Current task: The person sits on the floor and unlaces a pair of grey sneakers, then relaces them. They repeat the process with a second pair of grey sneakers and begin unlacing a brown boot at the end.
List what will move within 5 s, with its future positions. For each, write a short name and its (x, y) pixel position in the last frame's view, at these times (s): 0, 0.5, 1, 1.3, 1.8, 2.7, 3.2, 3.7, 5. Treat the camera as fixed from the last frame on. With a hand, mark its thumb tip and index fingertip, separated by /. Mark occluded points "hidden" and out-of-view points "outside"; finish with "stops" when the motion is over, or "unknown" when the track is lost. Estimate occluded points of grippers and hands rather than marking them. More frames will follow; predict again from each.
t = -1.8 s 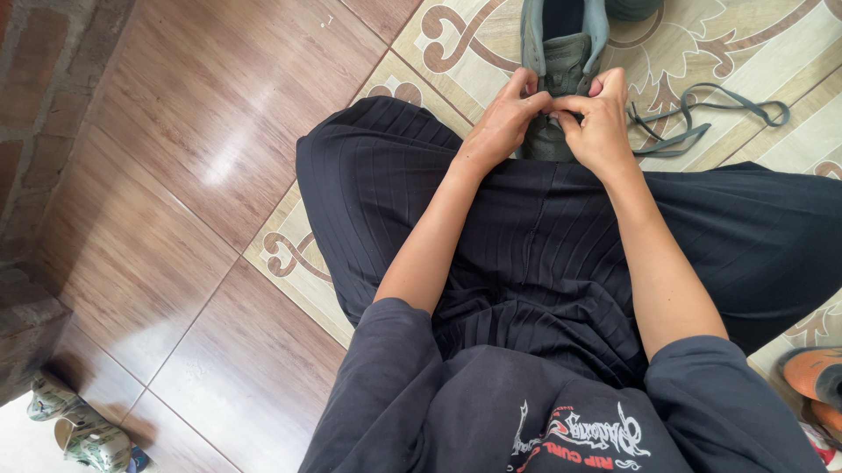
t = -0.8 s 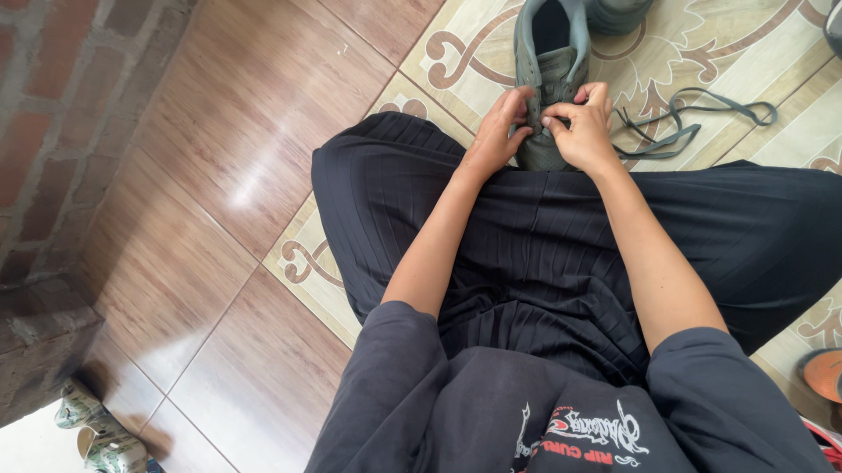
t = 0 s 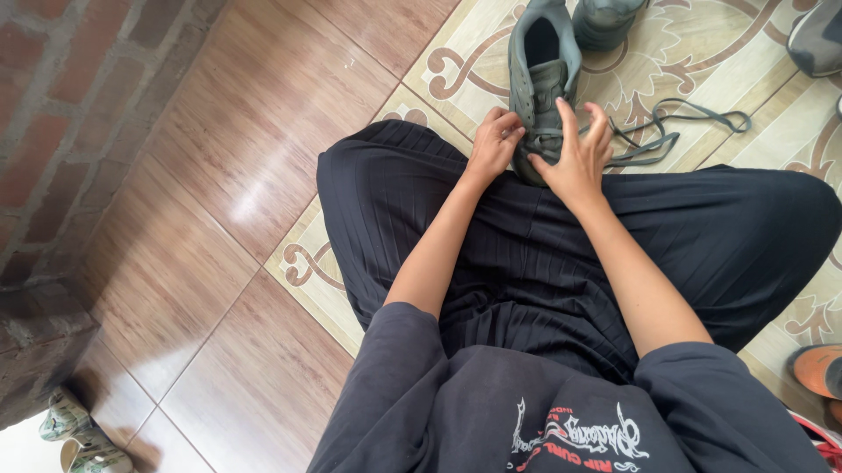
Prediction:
grey shoelace: (651, 131) (551, 148) (508, 139) (530, 143) (525, 142) (545, 155) (553, 148) (561, 145) (529, 234)
left hand: (520, 130)/(517, 127) (229, 63)/(233, 71) outside (242, 88)/(235, 84) (599, 149)/(607, 109) (509, 138)/(536, 156) (501, 213)/(521, 201) (383, 111)/(408, 119) (547, 129)/(546, 125)
right hand: (532, 160)/(560, 103) (534, 168)/(595, 108) (537, 170)/(586, 122) (547, 159)/(584, 137) (638, 107)/(644, 90) (526, 196)/(508, 187) (521, 209)/(500, 191) (486, 252)/(475, 249) (563, 130)/(563, 128)

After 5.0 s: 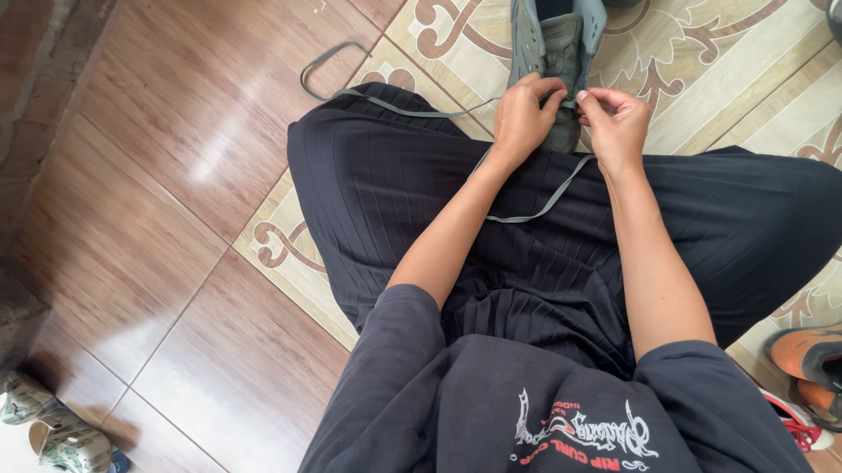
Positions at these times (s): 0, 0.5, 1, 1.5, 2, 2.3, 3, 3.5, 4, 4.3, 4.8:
grey shoelace: (533, 213) (535, 212) (534, 209) (564, 109) (596, 105) (567, 113) (582, 96) (574, 104) (551, 106) (541, 107) (543, 103)
left hand: (564, 93)/(562, 88) (566, 94)/(566, 91) (564, 94)/(564, 89) (531, 121)/(550, 85) (519, 114)/(556, 84) (526, 123)/(554, 84) (536, 126)/(554, 83) (525, 106)/(552, 59) (510, 91)/(543, 48) (519, 90)/(541, 76) (522, 97)/(539, 84)
right hand: (581, 93)/(580, 90) (574, 106)/(582, 94) (572, 106)/(577, 94) (626, 91)/(633, 85) outside (604, 100)/(619, 84) (792, 95)/(788, 101) (618, 88)/(606, 79) (568, 100)/(569, 93) (560, 99)/(558, 93) (563, 99)/(553, 95)

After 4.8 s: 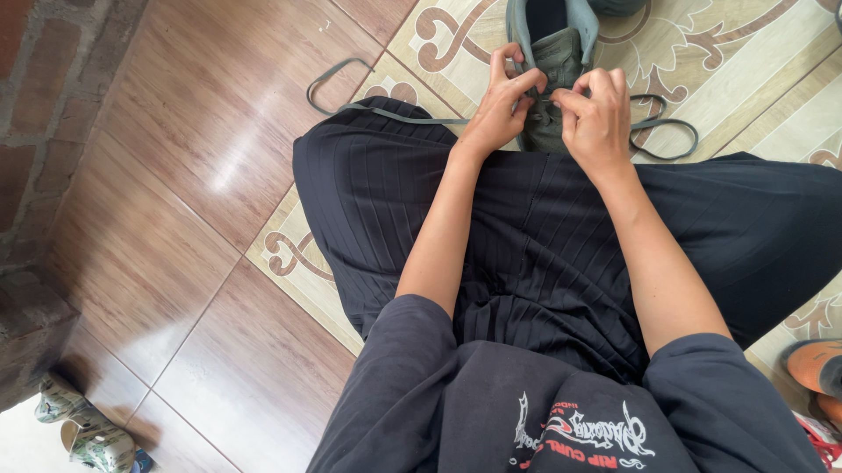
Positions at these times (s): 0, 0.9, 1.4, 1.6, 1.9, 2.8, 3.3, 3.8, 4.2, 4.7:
grey-green sneaker: (553, 60) (565, 63) (564, 64) (564, 63) (563, 62) (573, 65) (579, 70) (587, 73) (574, 64) (567, 58)
grey shoelace: (545, 108) (547, 109) (546, 105) (546, 106) (544, 108) (580, 117) (538, 115) (512, 111) (490, 107) (417, 104)
left hand: (524, 102)/(540, 89) (530, 105)/(536, 95) (535, 102)/(545, 93) (536, 101)/(546, 90) (536, 104)/(548, 89) (538, 103)/(534, 101) (74, 62)/(91, 45) unknown
right hand: (565, 104)/(554, 100) (560, 103)/(557, 104) (570, 100)/(558, 98) (566, 98)/(558, 102) (560, 104)/(554, 105) (548, 168)/(566, 128) (553, 175)/(572, 138) (559, 176)/(578, 140) (583, 115)/(583, 104) (561, 115)/(567, 108)

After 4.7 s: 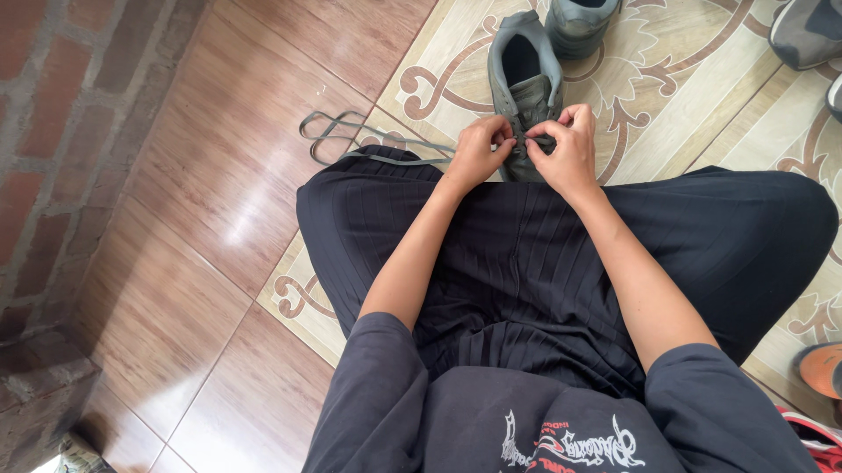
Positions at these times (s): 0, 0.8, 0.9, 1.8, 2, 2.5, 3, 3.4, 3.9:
grey shoelace: (401, 142) (416, 142) (414, 142) (373, 160) (366, 173) (422, 152) (426, 156) stops
left hand: (513, 142)/(507, 137) (502, 146)/(489, 167) (501, 146)/(493, 157) (45, 190)/(84, 173) outside (526, 123)/(540, 110) (539, 131)/(538, 129) stops
right hand: (528, 142)/(532, 135) (543, 124)/(562, 115) (550, 122)/(562, 116) (570, 122)/(569, 117) (570, 120)/(570, 114) (566, 122)/(565, 116) (563, 126)/(562, 120) stops

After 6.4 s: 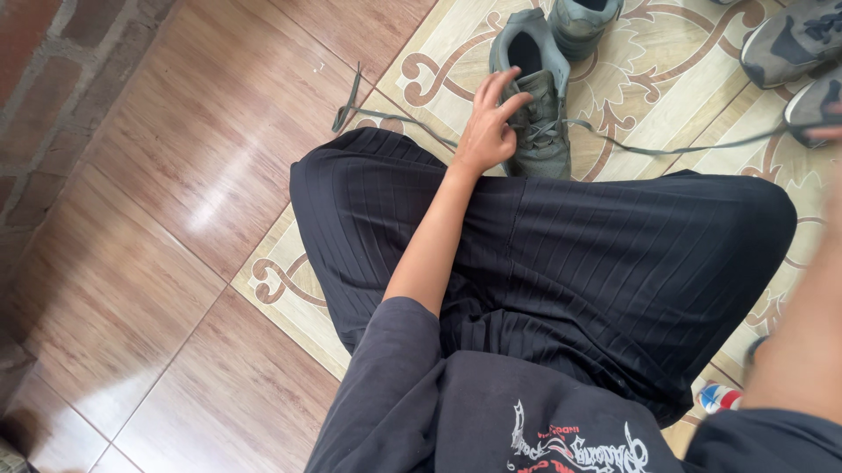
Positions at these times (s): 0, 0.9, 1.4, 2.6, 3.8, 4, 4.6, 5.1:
left hand: (503, 129)/(528, 102) (547, 138)/(548, 129) (550, 137)/(557, 124) (557, 131)/(555, 122) (552, 138)/(558, 132) (552, 134)/(557, 129) (554, 137)/(556, 129) (546, 146)/(563, 129)

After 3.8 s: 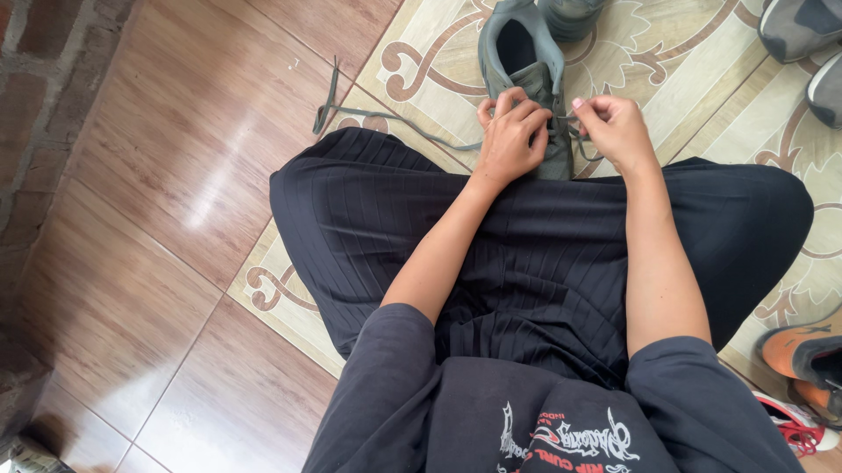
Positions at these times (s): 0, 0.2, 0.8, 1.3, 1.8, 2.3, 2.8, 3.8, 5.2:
grey shoelace: (566, 126) (555, 125) (555, 128) (561, 129) (549, 126) (537, 131) (519, 132) (514, 127) (524, 119)
left hand: (542, 127)/(548, 120) (541, 121)/(546, 116) (544, 125)/(545, 116) (536, 135)/(553, 116) (491, 113)/(508, 99) (505, 121)/(518, 102) (506, 124)/(511, 110) (506, 125)/(510, 115) (490, 104)/(485, 112)
right hand: (576, 98)/(570, 115) (564, 105)/(560, 130) (561, 121)/(563, 118) (569, 125)/(568, 118) (578, 115)/(586, 103) (569, 117)/(566, 100) (537, 118)/(530, 96) (521, 114)/(519, 112) (522, 151)/(556, 106)

